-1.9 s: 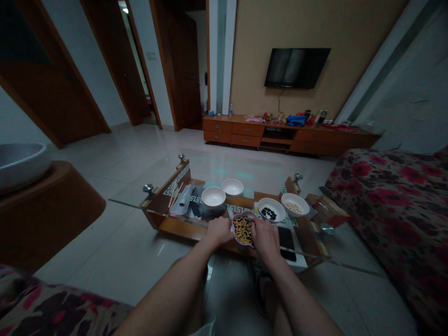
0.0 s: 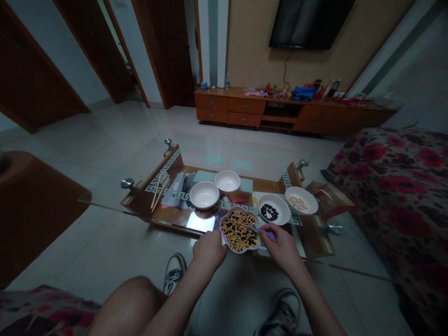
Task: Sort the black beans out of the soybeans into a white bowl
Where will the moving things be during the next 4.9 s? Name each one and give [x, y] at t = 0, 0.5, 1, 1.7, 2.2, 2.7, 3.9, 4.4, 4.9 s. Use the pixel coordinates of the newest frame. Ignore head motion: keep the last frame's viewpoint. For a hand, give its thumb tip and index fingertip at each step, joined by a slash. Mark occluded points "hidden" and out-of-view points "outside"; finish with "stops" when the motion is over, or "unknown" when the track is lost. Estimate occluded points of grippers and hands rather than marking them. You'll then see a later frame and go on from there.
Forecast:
purple flower-shaped bowl of mixed beans: [240, 231] [240, 230] [238, 230] [241, 232] [241, 237] [243, 237] [247, 238] stops
purple tweezers: [263, 232] [264, 230] [256, 231] [261, 244] [257, 245] [249, 243] [249, 244] [249, 245] [259, 238]
left hand: [222, 244]/[218, 241] [222, 244]/[223, 237] [229, 249]/[225, 234] [239, 255]/[226, 234] [241, 263]/[226, 242] [243, 267]/[227, 245] [245, 265]/[229, 249] stops
right hand: [262, 229]/[260, 232] [260, 228]/[260, 230] [253, 230]/[254, 232] [258, 244]/[256, 245] [255, 245]/[253, 242] [250, 247]/[246, 242] [251, 246]/[246, 242] [251, 247]/[245, 241] [260, 242]/[255, 234]

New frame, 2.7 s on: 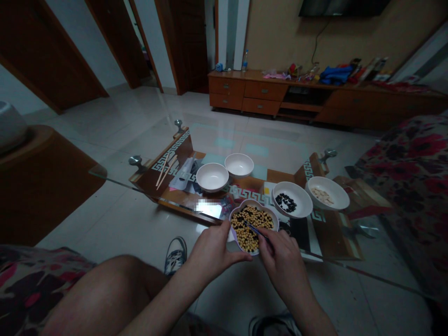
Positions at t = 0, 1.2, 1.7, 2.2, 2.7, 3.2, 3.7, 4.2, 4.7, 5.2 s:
purple tweezers: [260, 233] [260, 234] [260, 235] [272, 229] [313, 222] [288, 234] [274, 239] stops
right hand: [262, 237]/[256, 231] [262, 237]/[256, 232] [263, 238]/[255, 231] [274, 234]/[268, 224] [312, 226]/[310, 219] [284, 232]/[282, 231] [274, 241]/[270, 239] stops

